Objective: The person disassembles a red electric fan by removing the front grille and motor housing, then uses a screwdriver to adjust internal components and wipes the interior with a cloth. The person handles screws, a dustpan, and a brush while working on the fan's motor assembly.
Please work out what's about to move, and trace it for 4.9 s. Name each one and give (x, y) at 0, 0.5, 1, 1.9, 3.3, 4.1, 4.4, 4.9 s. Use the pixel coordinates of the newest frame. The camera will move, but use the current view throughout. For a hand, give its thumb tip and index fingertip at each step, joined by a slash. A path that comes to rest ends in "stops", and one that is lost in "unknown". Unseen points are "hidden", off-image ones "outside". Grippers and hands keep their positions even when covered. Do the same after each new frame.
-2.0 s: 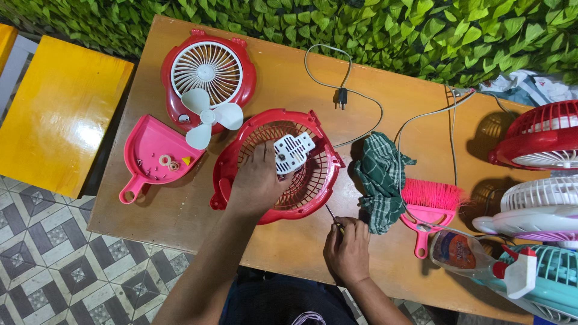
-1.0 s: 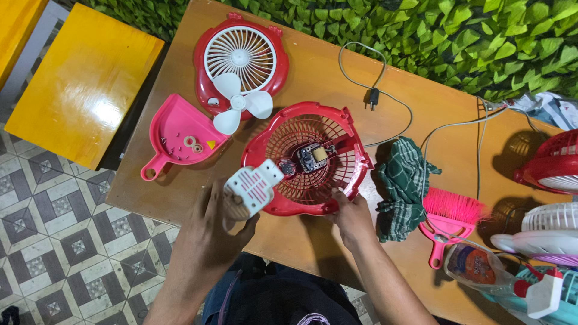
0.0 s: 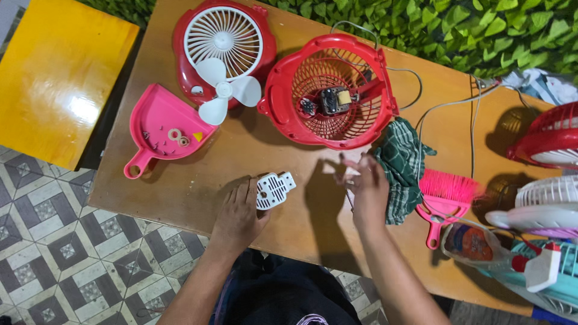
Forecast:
white slotted motor cover: (273, 190) (264, 200) (268, 202) (270, 200) (270, 202) (271, 200) (272, 197) (265, 195)
left hand: (270, 209)/(254, 176) (259, 218)/(251, 182) (252, 218)/(255, 186) (256, 215)/(258, 185) (254, 218)/(255, 185) (261, 219)/(254, 186) (248, 210)/(248, 189) (245, 201)/(244, 188)
right hand: (365, 162)/(360, 156) (282, 216)/(293, 187) (284, 212)/(296, 191) (291, 202)/(295, 193) (291, 199)/(292, 193) (297, 198)/(296, 201) (298, 193)/(299, 202) (290, 185)/(297, 211)

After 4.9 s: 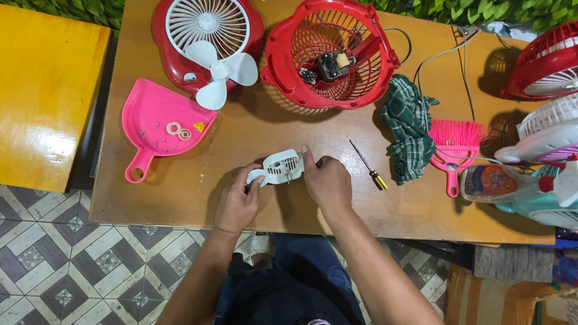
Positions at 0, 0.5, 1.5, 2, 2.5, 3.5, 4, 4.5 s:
white slotted motor cover: (281, 167) (280, 165) (279, 165) (277, 165) (263, 149) (260, 147) (243, 142) (240, 143)
yellow-handled screwdriver: (370, 169) (370, 169) (370, 169) (370, 169) (362, 154) (368, 170) stops
left hand: (262, 179)/(257, 166) (257, 170)/(253, 164) (251, 177)/(255, 164) (247, 172)/(253, 160) (230, 165)/(237, 155) (234, 167)/(240, 161) (215, 168)/(221, 161) (215, 170)/(220, 164)
right hand: (305, 149)/(316, 177) (303, 163)/(308, 152) (305, 165)/(310, 160) (304, 167)/(310, 160) (358, 168)/(369, 155) (298, 160)/(301, 155) (298, 155)/(301, 152) (296, 153)/(297, 147)

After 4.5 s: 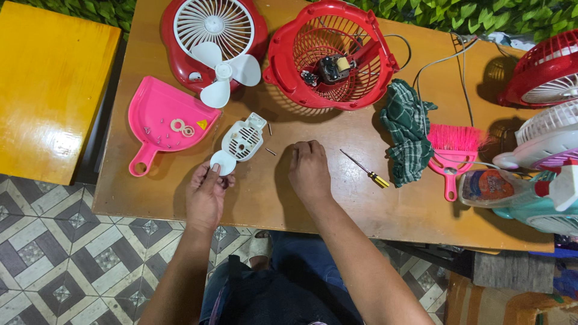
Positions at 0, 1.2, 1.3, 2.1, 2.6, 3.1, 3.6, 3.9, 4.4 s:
white slotted motor cover: (241, 142) (229, 135) stops
long metal screw: (271, 152) (271, 152) (271, 152) (271, 152) (271, 152) (271, 152) (271, 152) (271, 152) (258, 153)
long metal screw: (269, 129) (269, 129) (269, 129) (269, 129) (269, 129) (269, 129) (269, 129) (269, 129) (254, 141)
left hand: (216, 167)/(221, 161) (236, 180)/(243, 192) (237, 180)/(243, 192) (244, 182)/(244, 189) (244, 182)/(247, 188) (236, 178)/(242, 185) (238, 177)/(246, 189) (238, 176)/(243, 190) (244, 178)/(243, 195)
right hand: (296, 152)/(297, 146) (307, 166)/(307, 156) (308, 166)/(307, 157) (305, 165)/(306, 161) (297, 169)/(298, 163) (245, 192)/(243, 183) (243, 194)/(240, 185) (250, 177)/(253, 170) (257, 147)/(259, 143)

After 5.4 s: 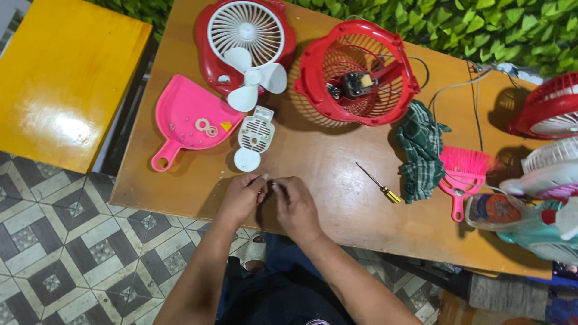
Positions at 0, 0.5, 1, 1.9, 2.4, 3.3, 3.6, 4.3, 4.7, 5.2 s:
left hand: (267, 176)/(266, 192) (267, 172)/(281, 184) (278, 170)/(285, 176) (186, 110)/(172, 103) (191, 113)/(175, 105) (233, 158)/(220, 134) (292, 176)/(276, 144) (338, 182)/(331, 154) (339, 184)/(332, 155) (347, 183)/(338, 153)
right hand: (277, 188)/(277, 182) (277, 198)/(275, 186) (292, 196)/(293, 182) (338, 183)/(340, 175) (336, 184)/(339, 176) (362, 187)/(376, 170) (415, 187)/(442, 169) (414, 182)/(432, 165) (414, 182)/(433, 165) (426, 181)/(453, 166)

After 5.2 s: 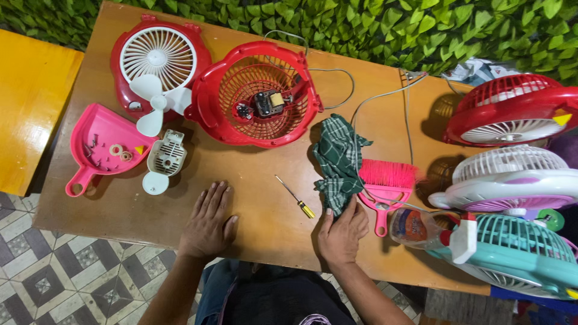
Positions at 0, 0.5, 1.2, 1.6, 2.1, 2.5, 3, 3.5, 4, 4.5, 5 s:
red fan rear housing with motor: (255, 96) (255, 96) (262, 95) (255, 103) (249, 147) (247, 152) (240, 150) stops
yellow-handled screwdriver: (296, 200) (296, 200) (296, 200) (297, 204) (332, 216) (383, 182) (323, 159) (314, 165) (312, 168) (310, 162) (289, 152)
left hand: (235, 217)/(226, 187) (233, 220)/(225, 194) (241, 153)/(234, 122) (226, 162)/(231, 136) (219, 207)/(210, 180) (226, 178)/(222, 172) (227, 181)/(183, 159) (253, 156)/(249, 150) (245, 162)/(243, 161) (245, 150)/(243, 151) (244, 152)/(243, 154)
right hand: (328, 211)/(358, 195) (331, 214)/(359, 199) (312, 221)/(316, 203) (316, 220)/(320, 207) (348, 219)/(348, 214) (387, 174)/(377, 177) (337, 148)/(325, 152) (329, 155)/(318, 156) (328, 156)/(317, 158) (312, 156)/(306, 159) (285, 146)/(285, 150)

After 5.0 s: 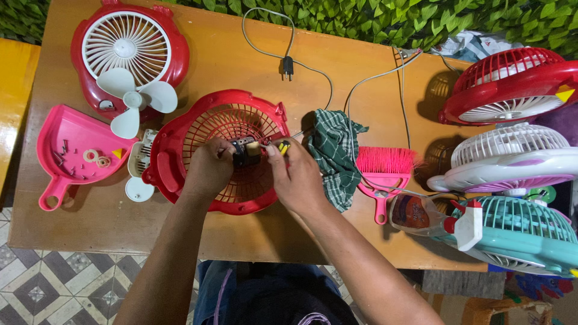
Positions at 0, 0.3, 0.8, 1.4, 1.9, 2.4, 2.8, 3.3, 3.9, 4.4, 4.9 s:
red fan rear housing with motor: (222, 152) (222, 152) (222, 152) (222, 152) (221, 153) (221, 154) (210, 154) (209, 156) (208, 151) stops
yellow-handled screwdriver: (278, 149) (281, 153) (329, 196) (300, 194) (313, 188) stops
left hand: (229, 153)/(229, 155) (229, 152)/(231, 155) (231, 164)/(232, 155) (245, 165)/(234, 151) (236, 150)/(235, 150) (239, 156)/(237, 150) (228, 161)/(232, 152) (221, 155)/(228, 153) (218, 148)/(222, 147) (230, 165)/(221, 148) (220, 153)/(215, 150)
right hand: (274, 148)/(274, 151) (272, 150)/(272, 155) (339, 185)/(332, 194) (312, 190)/(331, 177) (267, 179)/(272, 187) (269, 180)/(275, 187) (248, 179)/(251, 156) (235, 175)/(232, 144) stops

